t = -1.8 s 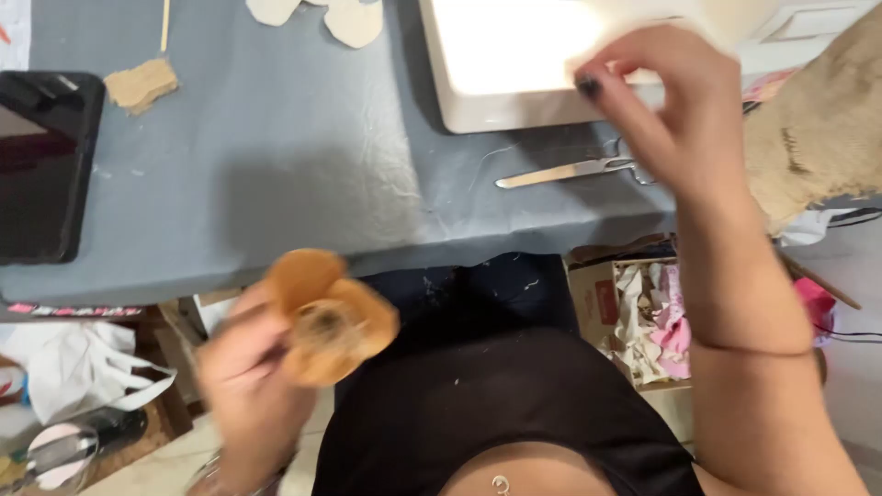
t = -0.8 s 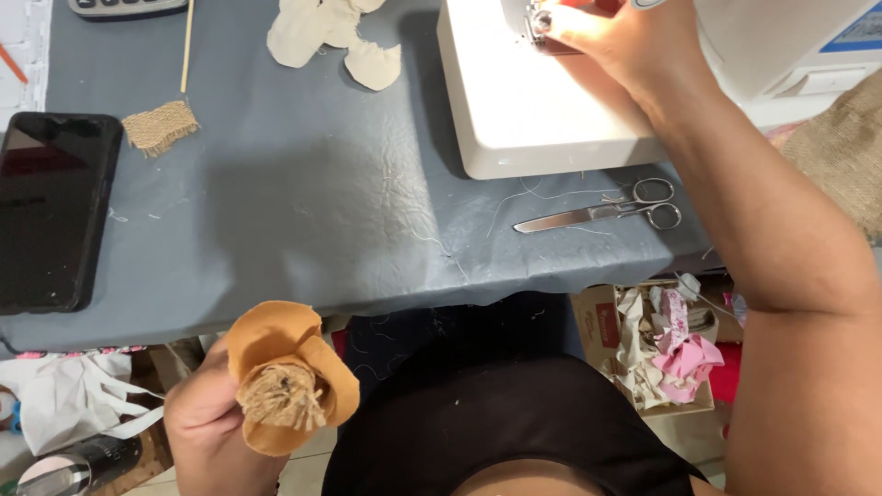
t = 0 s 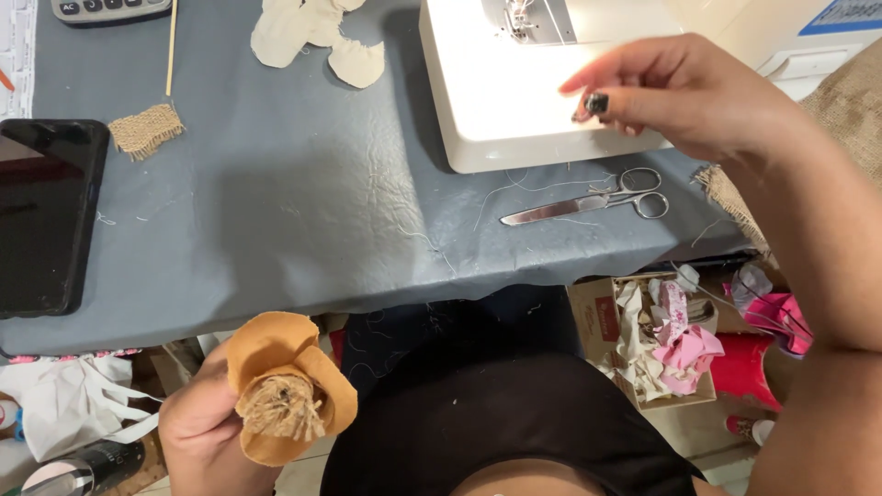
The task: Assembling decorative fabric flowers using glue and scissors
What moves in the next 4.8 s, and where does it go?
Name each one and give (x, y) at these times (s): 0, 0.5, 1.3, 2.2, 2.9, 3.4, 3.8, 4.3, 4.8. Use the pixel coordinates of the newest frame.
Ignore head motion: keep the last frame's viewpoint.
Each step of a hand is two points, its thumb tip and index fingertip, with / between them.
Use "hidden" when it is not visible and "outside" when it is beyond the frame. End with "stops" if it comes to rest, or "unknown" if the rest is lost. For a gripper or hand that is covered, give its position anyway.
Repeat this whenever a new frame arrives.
orange fabric flower on a wooden stick: (287, 386) (355, 377) (591, 258) (614, 237) (627, 256) (647, 226) (632, 189) (641, 223) (642, 155)
white sewing thread: hidden hidden (563, 198) (594, 315) (606, 211) (582, 172) (598, 249) (611, 179) hidden
left hand: (252, 366)/(301, 343) (335, 397)/(330, 354) (554, 284)/(565, 265) (576, 257)/(571, 237) (584, 252)/(591, 253) (594, 243)/(596, 225) (581, 207)/(587, 195) (602, 223)/(599, 225) (593, 189)/(588, 171)
right hand: (597, 107)/(565, 92) (610, 117)/(603, 119) (591, 351)/(580, 343) (590, 399)/(603, 400) (620, 150)/(600, 173) (622, 167)/(617, 166) (617, 335)/(593, 317) (652, 154)/(669, 155) (618, 138)/(608, 137)

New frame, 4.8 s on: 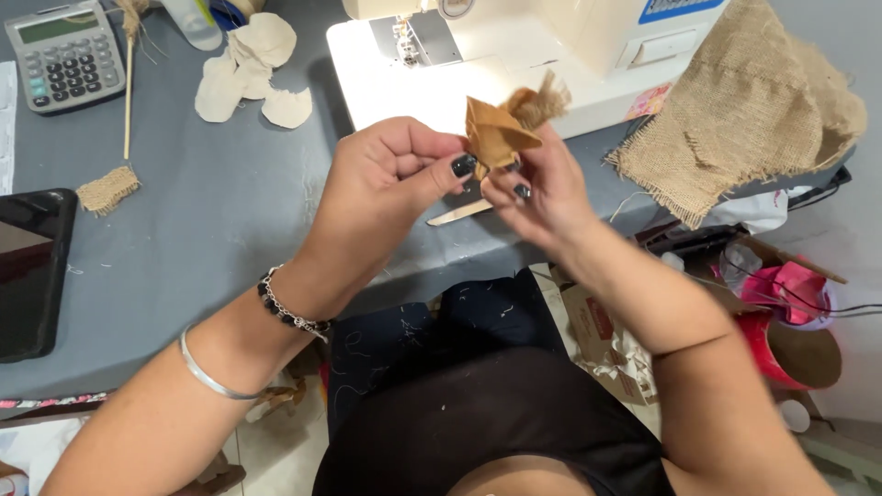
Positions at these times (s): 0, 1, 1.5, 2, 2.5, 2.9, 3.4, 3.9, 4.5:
orange fabric flower on a wooden stick: (499, 132) (518, 164) (505, 180) (484, 140) (489, 144) (477, 140) (490, 146) (510, 184) (488, 208)
white sewing thread: hidden hidden (471, 155) (483, 194) (484, 210) (481, 199) (478, 186) (474, 172) (449, 158)
left hand: (464, 168)/(462, 154) (467, 181)/(457, 197) (464, 189)/(466, 189) (448, 172)/(452, 157) (446, 176)/(454, 162) (432, 167)/(443, 158) (447, 174)/(456, 163) (462, 205)/(476, 199) (452, 209)/(455, 221)
right hand: (511, 129)/(501, 129) (484, 179)/(505, 188) (480, 125)/(478, 127) (506, 226)/(499, 224) (481, 282)/(500, 255) (461, 199)/(448, 191) (491, 208)/(500, 206) (514, 243)/(498, 245) (469, 153)/(462, 170)

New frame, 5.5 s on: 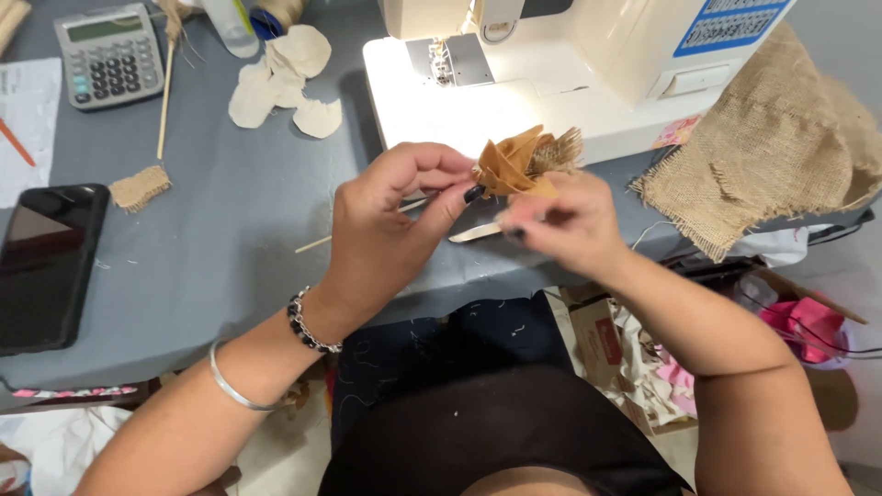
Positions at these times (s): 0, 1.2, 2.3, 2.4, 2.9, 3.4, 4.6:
orange fabric flower on a wooden stick: (510, 164) (519, 166) (525, 178) (539, 196) (493, 156) (465, 155) (524, 243)
white sewing thread: hidden hidden hidden hidden (480, 179) (487, 186) (477, 198)
left hand: (467, 189)/(463, 170) (507, 201)/(498, 178) (480, 197)/(486, 198) (486, 207)/(500, 205) (468, 190)/(461, 204) (440, 186)/(447, 206) (471, 257)/(480, 272)
right hand: (506, 221)/(507, 224) (497, 198)/(513, 192) (532, 219)/(517, 229) (538, 203)/(514, 196) (496, 168)/(539, 189) (526, 168)/(533, 182) (480, 149)/(491, 149)

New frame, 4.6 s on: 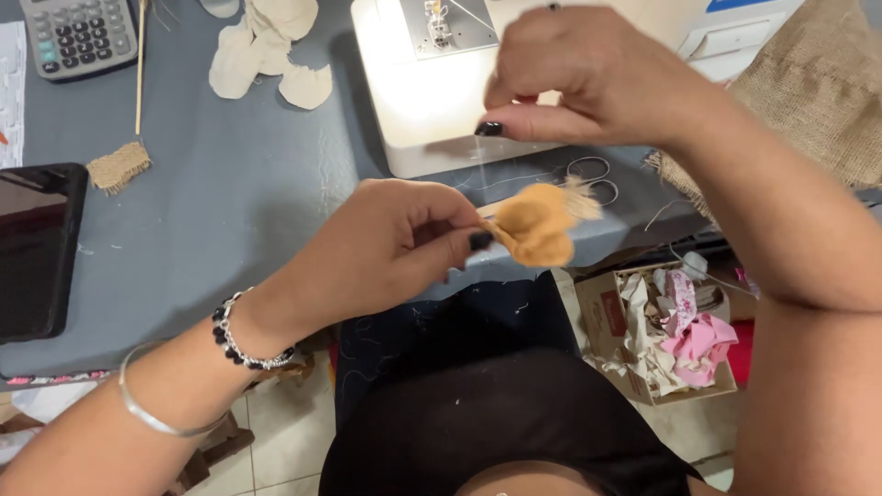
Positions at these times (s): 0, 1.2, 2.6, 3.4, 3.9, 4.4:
orange fabric flower on a wooden stick: (533, 225) (509, 294) (452, 263) (452, 255) (446, 254) (436, 248)
metal scissors: (558, 186) (546, 190) (646, 270) (650, 278) (597, 205) (525, 178)
white sewing thread: (482, 172) (465, 223) (432, 201) (428, 198) (440, 168) hidden
left hand: (475, 240)/(485, 256) (460, 297)/(462, 292) (426, 261)/(424, 265) (417, 256)/(418, 259) (408, 269)/(413, 264) (417, 281)/(429, 277)
right hand: (485, 118)/(498, 118) (627, 196)/(582, 178) (747, 282)/(681, 266) (745, 289)/(677, 254) (658, 214)/(612, 203) (488, 296)/(467, 208)

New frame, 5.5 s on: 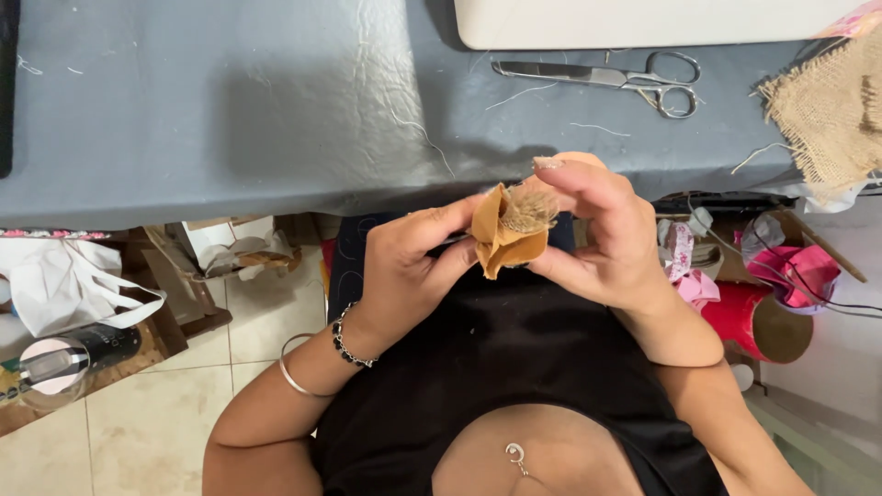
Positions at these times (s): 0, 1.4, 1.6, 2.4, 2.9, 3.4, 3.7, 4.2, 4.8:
orange fabric flower on a wooden stick: (510, 229) (494, 240) (485, 243) (499, 235) (512, 245) (504, 303) (514, 311) (506, 304) (520, 308)
left hand: (485, 239)/(492, 198) (468, 246)/(477, 241) (466, 249)/(479, 223) (480, 246)/(482, 231) (488, 256)/(493, 240) (489, 281)/(508, 274) (488, 297)/(502, 285) (488, 287)/(502, 270) (495, 285)/(498, 273)
right hand: (517, 249)/(548, 169) (519, 252)/(527, 263) (510, 251)/(517, 269) (498, 273)/(503, 261) (497, 274)/(498, 278) (550, 274)/(535, 233) (531, 259)/(536, 227) (555, 264)/(563, 218) (542, 283)/(564, 243)

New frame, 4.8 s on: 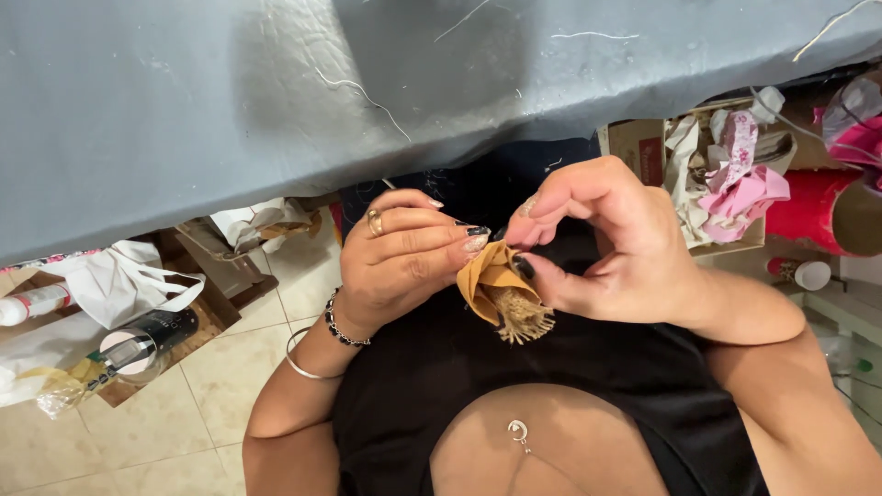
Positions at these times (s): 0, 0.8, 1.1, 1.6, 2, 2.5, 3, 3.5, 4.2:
orange fabric flower on a wooden stick: (500, 288) (507, 295) (496, 303) (494, 308) (491, 312) (491, 310) (489, 303) (494, 310) (481, 278)
left hand: (474, 260)/(473, 249) (481, 259)/(483, 256) (467, 269)/(476, 261) (471, 273)/(477, 264) (470, 272)/(470, 265) (466, 274)/(474, 264) (467, 276)/(475, 260) (474, 279)/(480, 265) (450, 271)/(479, 243)
right hand: (523, 256)/(540, 208) (542, 287)/(547, 239) (535, 246)/(521, 235) (512, 267)/(502, 257) (517, 277)/(522, 275) (532, 269)/(518, 245) (523, 271)/(520, 257) (517, 276)/(526, 274) (511, 225)/(501, 208)

